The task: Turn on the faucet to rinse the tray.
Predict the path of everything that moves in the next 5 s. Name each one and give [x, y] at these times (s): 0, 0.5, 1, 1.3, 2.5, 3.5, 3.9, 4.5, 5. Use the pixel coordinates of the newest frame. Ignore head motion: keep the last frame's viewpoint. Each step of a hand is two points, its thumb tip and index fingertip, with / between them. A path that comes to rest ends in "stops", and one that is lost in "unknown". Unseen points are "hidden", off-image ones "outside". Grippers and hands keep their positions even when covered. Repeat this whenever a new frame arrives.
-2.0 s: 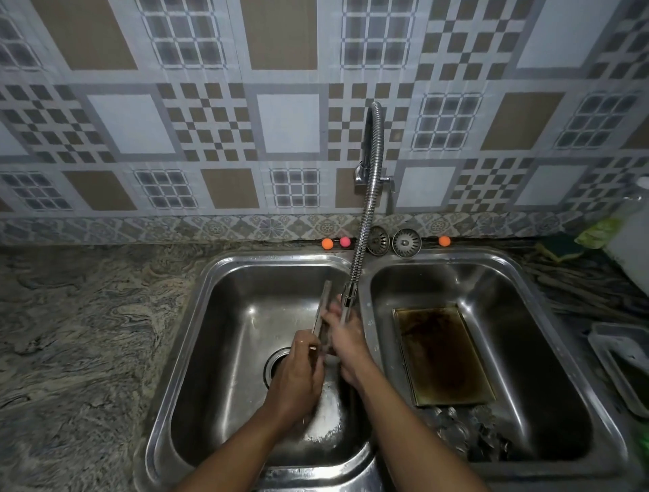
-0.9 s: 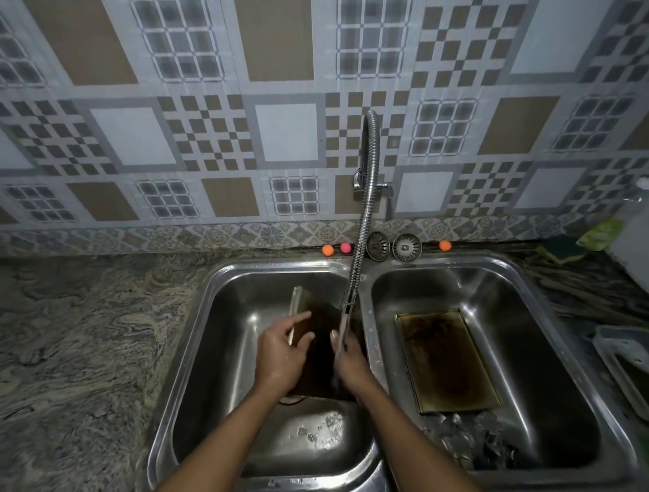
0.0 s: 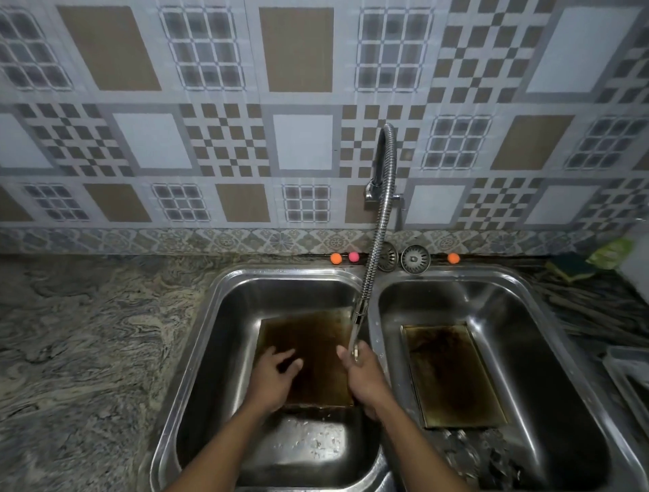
stained metal baking tray: [307, 358] [314, 356] [315, 372] [334, 361] [475, 356] [459, 363] [454, 369] stops
left hand: [303, 359]/[293, 346] [303, 349]/[284, 310] [306, 389]/[289, 364] [345, 368]/[331, 359] [451, 375]/[440, 347] [431, 378]/[429, 362] [429, 390]/[427, 370] [411, 352]/[407, 345] [370, 317]/[362, 305]
right hand: [335, 344]/[339, 344] [327, 367]/[315, 371] [354, 374]/[352, 345] [342, 349]/[336, 329] [529, 363]/[521, 344] [501, 389]/[505, 378] [498, 393]/[500, 389] [456, 343]/[451, 335] [406, 212]/[401, 207]

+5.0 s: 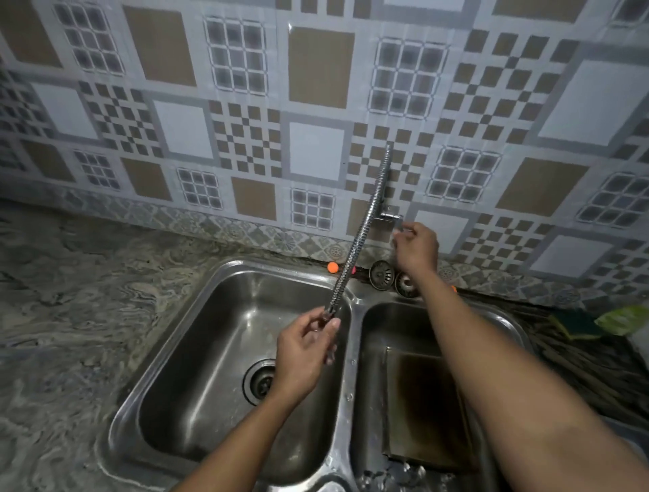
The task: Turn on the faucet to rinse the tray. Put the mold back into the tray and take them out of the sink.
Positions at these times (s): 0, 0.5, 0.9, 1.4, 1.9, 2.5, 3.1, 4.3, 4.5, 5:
bunch of metal cookie cutter molds: [406, 479] [406, 479] [406, 479] [420, 491] [417, 487] [438, 457] [426, 397] stops
chrome faucet lever handle: [399, 225] [407, 206] stops
left hand: [335, 324]/[332, 312] [336, 319]/[337, 306] [385, 393]/[382, 388] [416, 488]/[415, 474] [418, 491]/[406, 483] [433, 458]/[417, 447] [432, 415]/[426, 401] [391, 424]/[392, 418] [393, 426]/[390, 422] [433, 443]/[396, 374]
right hand: [400, 233]/[397, 228] [406, 205]/[407, 198] [425, 331]/[426, 334] outside outside/[439, 485] [450, 469]/[459, 476] [435, 396]/[429, 385] [470, 447]/[470, 444] [465, 447]/[470, 444] [448, 397]/[458, 415]

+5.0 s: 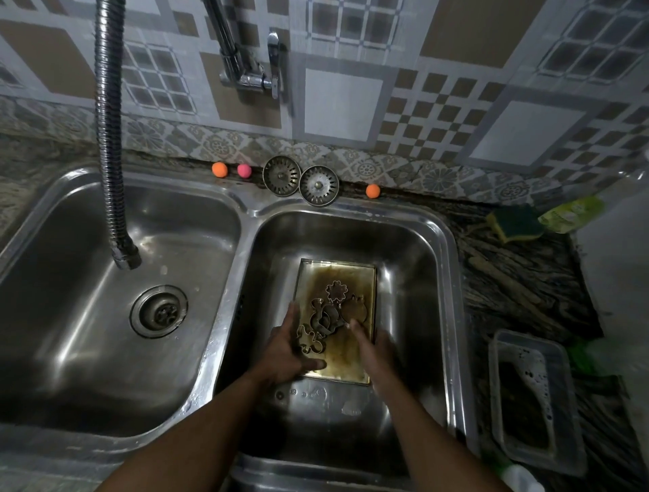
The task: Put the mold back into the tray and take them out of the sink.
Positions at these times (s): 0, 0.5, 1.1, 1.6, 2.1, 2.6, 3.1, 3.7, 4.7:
stained metal baking tray: [336, 321] [338, 316] [335, 261] [345, 206] [394, 89] outside hidden hidden hidden
bunch of metal cookie cutter molds: [328, 318] [330, 314] [331, 271] [335, 232] [374, 153] [420, 40] outside hidden hidden
left hand: [326, 367]/[297, 296] [334, 349]/[312, 291] [333, 298]/[305, 246] [339, 266]/[311, 200] [362, 204]/[329, 92] [379, 113]/outside unknown
right hand: [352, 317]/[372, 328] [337, 333]/[371, 300] [341, 296]/[365, 260] [343, 257]/[382, 205] [370, 189]/[428, 113] [405, 94]/outside unknown

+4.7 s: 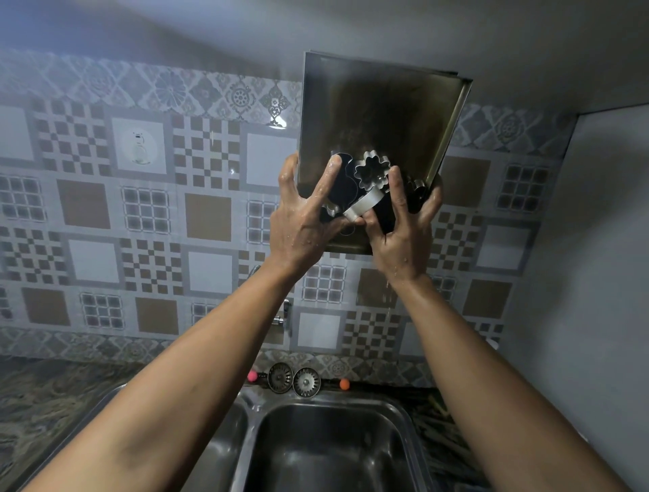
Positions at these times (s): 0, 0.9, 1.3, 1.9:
stained metal baking tray: [375, 152] [185, 292] [10, 359] outside
bunch of metal cookie cutter molds: [368, 191] [174, 300] outside outside
left hand: [355, 218]/[333, 158] [189, 308]/[160, 264] [4, 361]/outside outside
right hand: [365, 204]/[393, 167] [187, 296]/[210, 259] [22, 352]/[65, 316] outside

